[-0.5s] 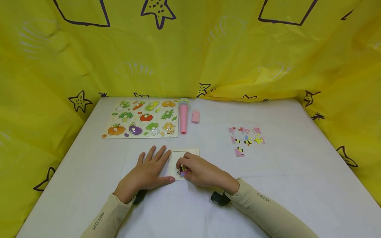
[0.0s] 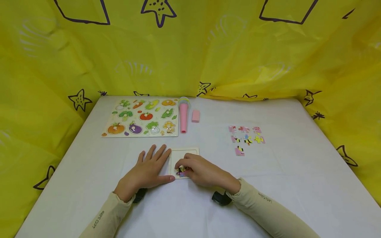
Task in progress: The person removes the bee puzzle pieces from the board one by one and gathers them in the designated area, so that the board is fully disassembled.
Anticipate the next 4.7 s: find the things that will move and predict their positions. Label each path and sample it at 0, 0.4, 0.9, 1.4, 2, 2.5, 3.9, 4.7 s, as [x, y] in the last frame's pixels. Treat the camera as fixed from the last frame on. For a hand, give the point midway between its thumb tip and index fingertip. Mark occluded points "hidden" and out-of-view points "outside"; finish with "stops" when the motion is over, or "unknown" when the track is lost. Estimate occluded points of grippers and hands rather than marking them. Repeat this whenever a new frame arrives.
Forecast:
pink jigsaw piece with black and yellow bee stripes: [181, 171] [183, 170] [203, 162] [229, 153] [250, 144] [253, 146] [250, 152] [251, 152]
right hand: [182, 173] [184, 170] [206, 164] [233, 155] [255, 145] [259, 146] [257, 152] [257, 150]

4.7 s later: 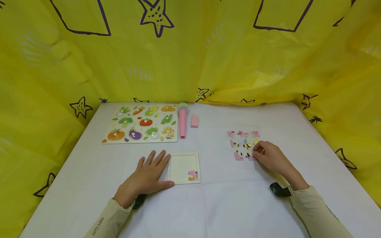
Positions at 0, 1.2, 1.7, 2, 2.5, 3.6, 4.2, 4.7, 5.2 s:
pink jigsaw piece with orange marking: [192, 175] [192, 175] [193, 175] [193, 175] [193, 175] [193, 176] [198, 173] [214, 167] [232, 161]
right hand: [256, 154] [205, 166] [193, 178] [193, 178] [193, 178] [196, 175] [201, 172] [220, 163] [238, 157]

